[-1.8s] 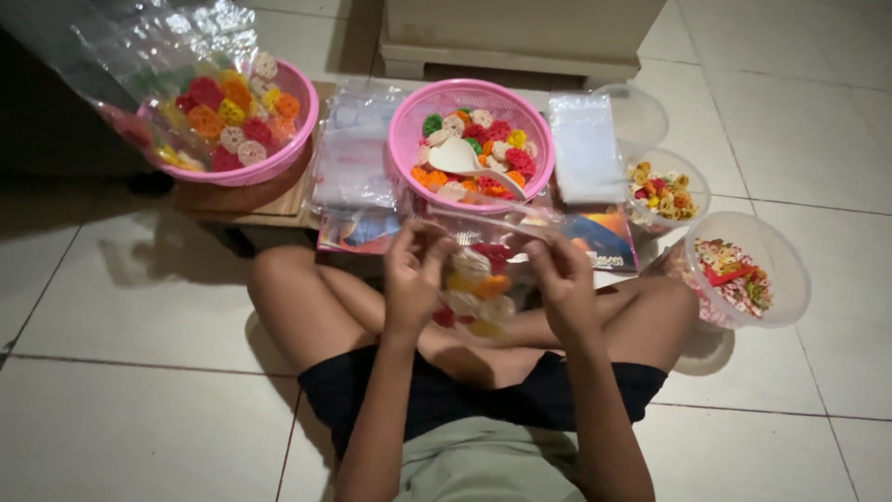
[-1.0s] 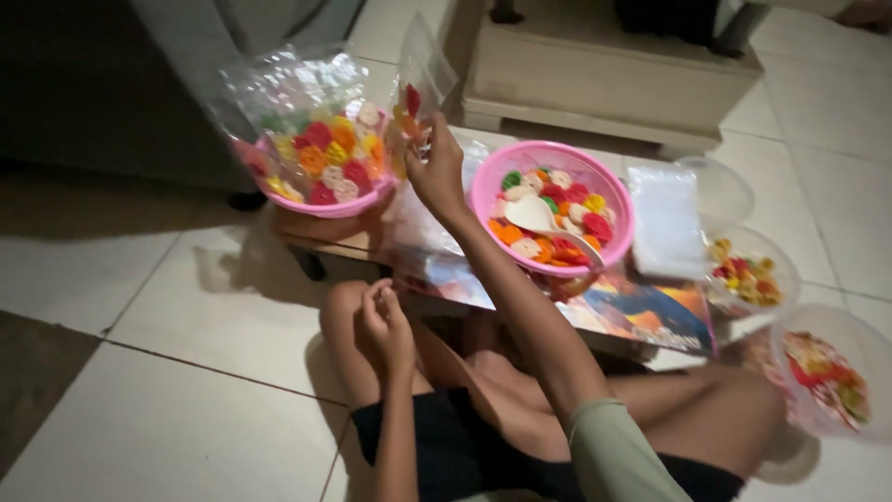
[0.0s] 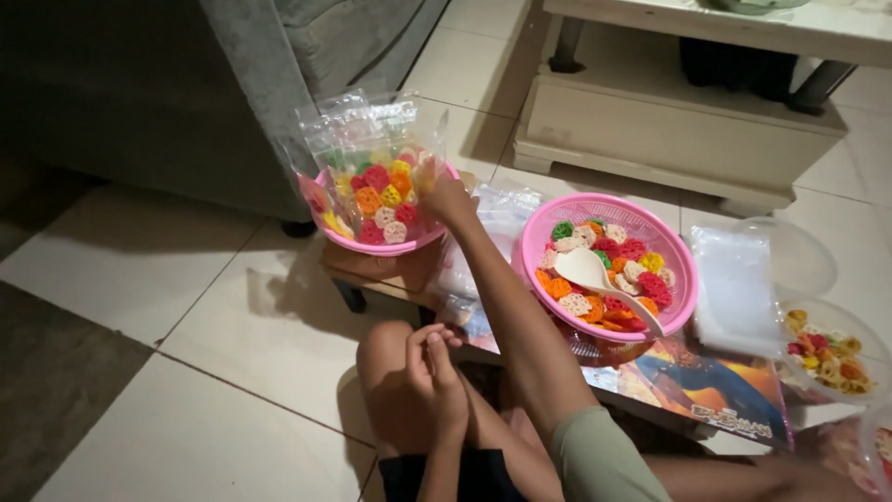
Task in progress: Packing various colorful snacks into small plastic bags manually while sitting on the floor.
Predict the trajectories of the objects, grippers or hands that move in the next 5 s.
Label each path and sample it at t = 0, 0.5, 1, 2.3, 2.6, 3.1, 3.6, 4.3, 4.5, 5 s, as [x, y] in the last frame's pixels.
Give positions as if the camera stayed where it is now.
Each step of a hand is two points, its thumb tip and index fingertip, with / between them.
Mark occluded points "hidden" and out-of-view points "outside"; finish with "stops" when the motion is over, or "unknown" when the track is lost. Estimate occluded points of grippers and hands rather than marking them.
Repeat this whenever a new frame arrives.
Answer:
clear plastic bag filled with colorful crackers: [431, 160] [449, 168] stops
clear plastic zip bag: hidden hidden hidden hidden hidden hidden hidden hidden [480, 259] [501, 260]
left hand: [435, 339]/[444, 329] [428, 344]/[441, 338] [428, 346]/[440, 340] [390, 274]/[394, 251] [391, 271]/[393, 253] [392, 272]/[395, 255] [358, 247]/[343, 240] [378, 288]/[382, 286] [420, 291]/[425, 292] [474, 287]/[472, 271]
right hand: [428, 158]/[424, 213] [449, 157]/[457, 152] [446, 169]/[465, 174] [390, 242]/[388, 201] [393, 237]/[386, 198] [392, 227]/[386, 196] [392, 232]/[393, 215] [457, 274]/[466, 252] [471, 303]/[478, 260] [507, 280]/[495, 268]

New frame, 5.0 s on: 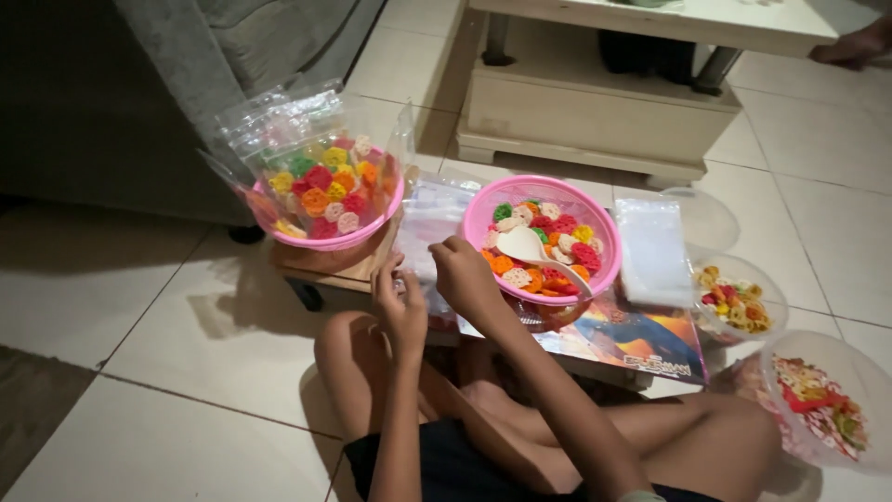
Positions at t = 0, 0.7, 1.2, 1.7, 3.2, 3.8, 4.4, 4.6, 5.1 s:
clear plastic zip bag: [435, 244] [507, 279] [550, 302] [580, 311] [597, 335] [583, 326] [587, 352] [585, 348] [575, 362]
left hand: [409, 269]/[406, 255] [462, 280]/[442, 261] [493, 293]/[488, 287] [546, 312]/[526, 317] [653, 382]/[614, 381] [616, 352]/[610, 358] [517, 299]/[522, 298] [506, 302]/[506, 305] [502, 300]/[504, 311]
right hand: [441, 261]/[430, 251] [576, 303]/[562, 253] [644, 312]/[635, 284] [645, 310]/[680, 283] [635, 360]/[625, 321] [588, 357]/[621, 282] [665, 336]/[649, 297] [657, 337]/[666, 291] [650, 346]/[635, 333]

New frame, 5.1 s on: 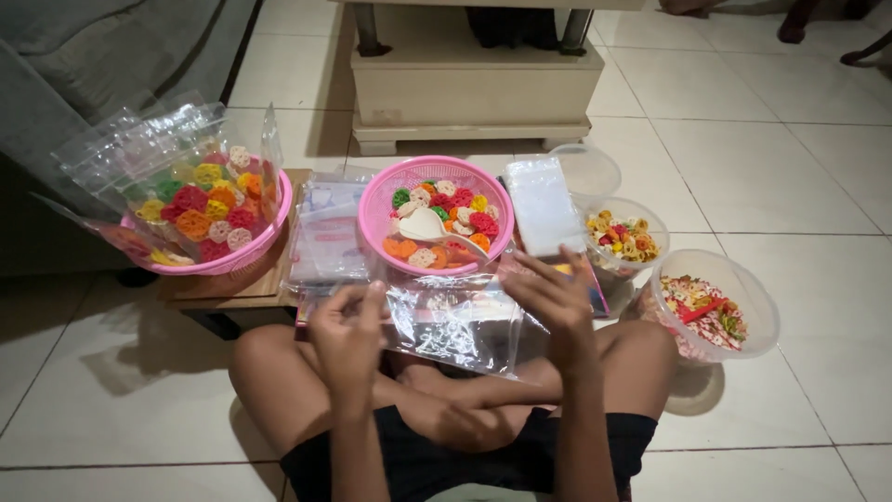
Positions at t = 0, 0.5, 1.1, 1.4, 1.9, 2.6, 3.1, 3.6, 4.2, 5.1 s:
clear plastic zip bag: [453, 325] [451, 298] [416, 264] [414, 256] [424, 259] [387, 282] [326, 277] [309, 283] [309, 284] [318, 287]
white plastic spoon: [435, 230] [435, 230] [435, 230] [435, 230] [435, 230] [435, 230] [439, 227] [425, 216] [416, 219] [453, 220]
left hand: [375, 284]/[380, 294] [374, 270]/[388, 245] [349, 303]/[377, 214] [357, 276]/[377, 213] [433, 298]/[400, 222] [396, 264]/[394, 261] [329, 267]/[344, 269] [318, 268]/[343, 257] [322, 269]/[344, 262] [326, 270]/[345, 263]
right hand: [512, 294]/[495, 285] [505, 327]/[474, 307] [452, 304]/[448, 287] [436, 298]/[503, 259] [469, 283]/[451, 271] [461, 293]/[459, 247] [478, 239]/[468, 221] [449, 245]/[448, 224] [449, 228]/[445, 223] [499, 232]/[493, 226]

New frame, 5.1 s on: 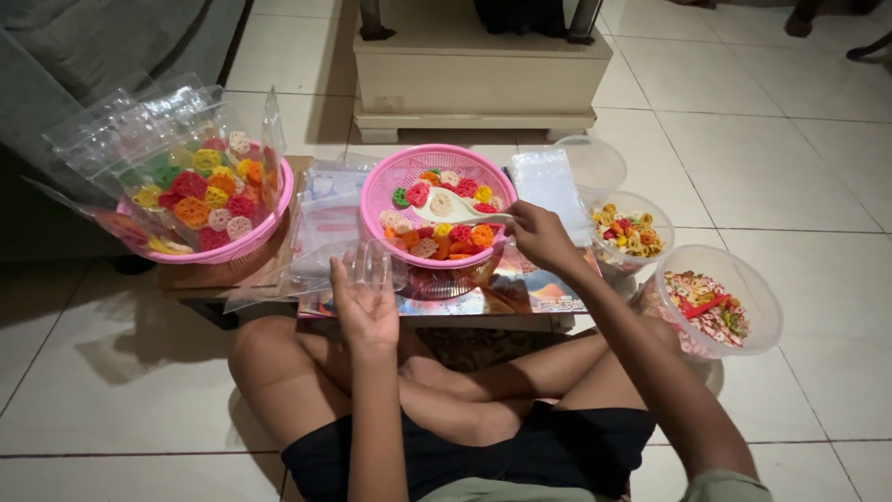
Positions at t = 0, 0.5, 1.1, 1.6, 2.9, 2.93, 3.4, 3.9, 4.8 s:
clear plastic zip bag: [321, 279] [318, 285] [372, 284] [326, 284] [299, 286] [299, 287] [302, 285] [329, 290] [300, 296]
white plastic spoon: [459, 212] [476, 251] [447, 261] [469, 191] [433, 195] [434, 195] [456, 245] [409, 255] [429, 204]
left hand: [329, 262]/[348, 254] [327, 263]/[341, 253] [382, 270]/[399, 255] [310, 279]/[345, 248] [294, 282]/[323, 257] [295, 282]/[324, 257] [314, 280]/[329, 250] [329, 291]/[354, 245] [298, 292]/[311, 251]
right hand: [506, 224]/[499, 218] [549, 257]/[538, 255] [480, 246]/[475, 235] [520, 177]/[515, 174] [473, 201]/[471, 196] [476, 201]/[473, 197] [533, 240]/[524, 232] [453, 238]/[449, 227] [458, 207]/[463, 210]

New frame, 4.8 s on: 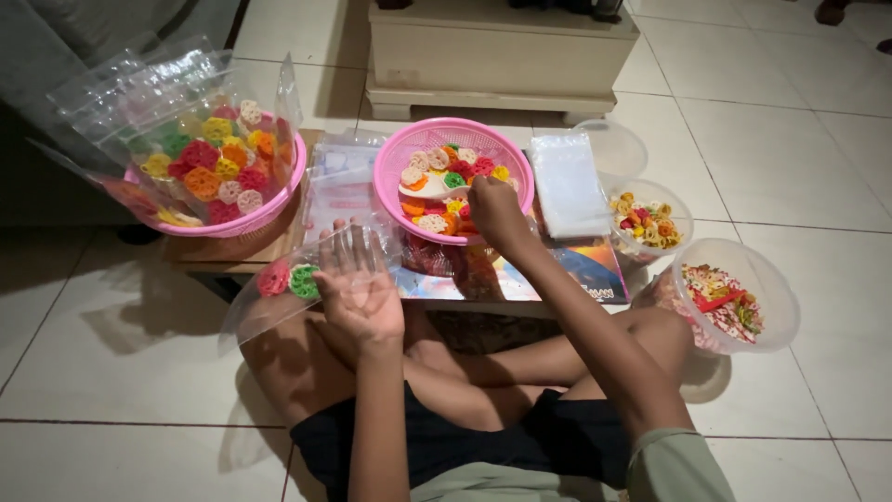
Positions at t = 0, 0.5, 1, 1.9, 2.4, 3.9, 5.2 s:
clear plastic zip bag: [309, 279] [308, 282] [310, 278] [339, 279] [348, 279] [502, 270] [487, 271]
white plastic spoon: [440, 188] [439, 185] [477, 226] [485, 164] [449, 205] stops
left hand: [308, 274]/[321, 233] [307, 276]/[320, 242] [321, 269]/[323, 240] [345, 269]/[354, 240] [419, 269]/[357, 223] [504, 280]/[490, 269] [501, 289]/[483, 262]
right hand: [470, 192]/[475, 195] [478, 197]/[480, 191] [554, 233]/[550, 226] [526, 183]/[528, 189] [492, 243]/[473, 255] [514, 271]/[524, 244] [501, 282]/[511, 247]

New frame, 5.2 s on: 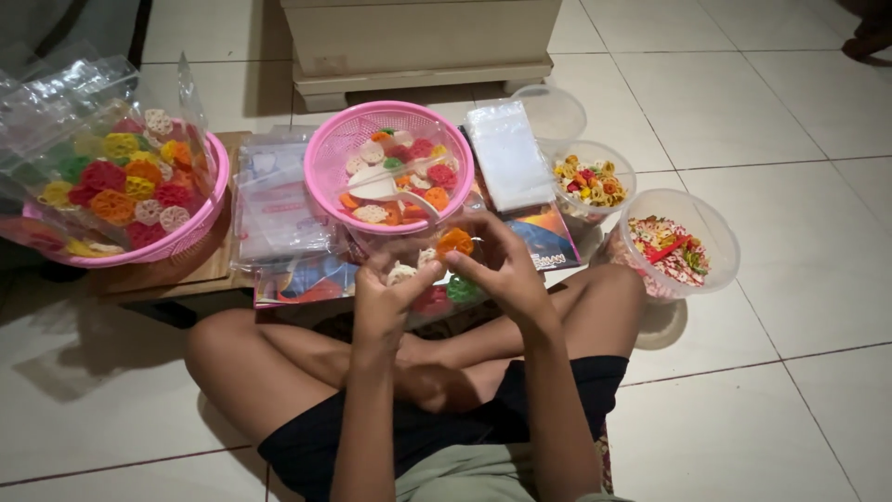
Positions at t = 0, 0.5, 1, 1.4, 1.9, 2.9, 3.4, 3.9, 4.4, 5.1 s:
clear plastic zip bag: [429, 251] [431, 250] [419, 251] [419, 240] [418, 226] [431, 220] [401, 217] [344, 241] [318, 256] [314, 254]
left hand: [447, 267]/[427, 242] [449, 274]/[433, 256] [439, 280]/[427, 265] [436, 262]/[415, 240] [423, 249]/[411, 237] [426, 245]/[395, 224] [365, 245]/[376, 227] [323, 251]/[341, 218] [296, 248]/[328, 224] [316, 245]/[330, 224]
right hand: [443, 261]/[450, 223] [465, 257]/[469, 257] [441, 243]/[442, 247] [455, 252]/[453, 233] [466, 244]/[466, 244] [470, 216]/[481, 224] [518, 212]/[533, 185] [413, 257]/[438, 225] [393, 263]/[415, 230] [394, 261]/[400, 261]

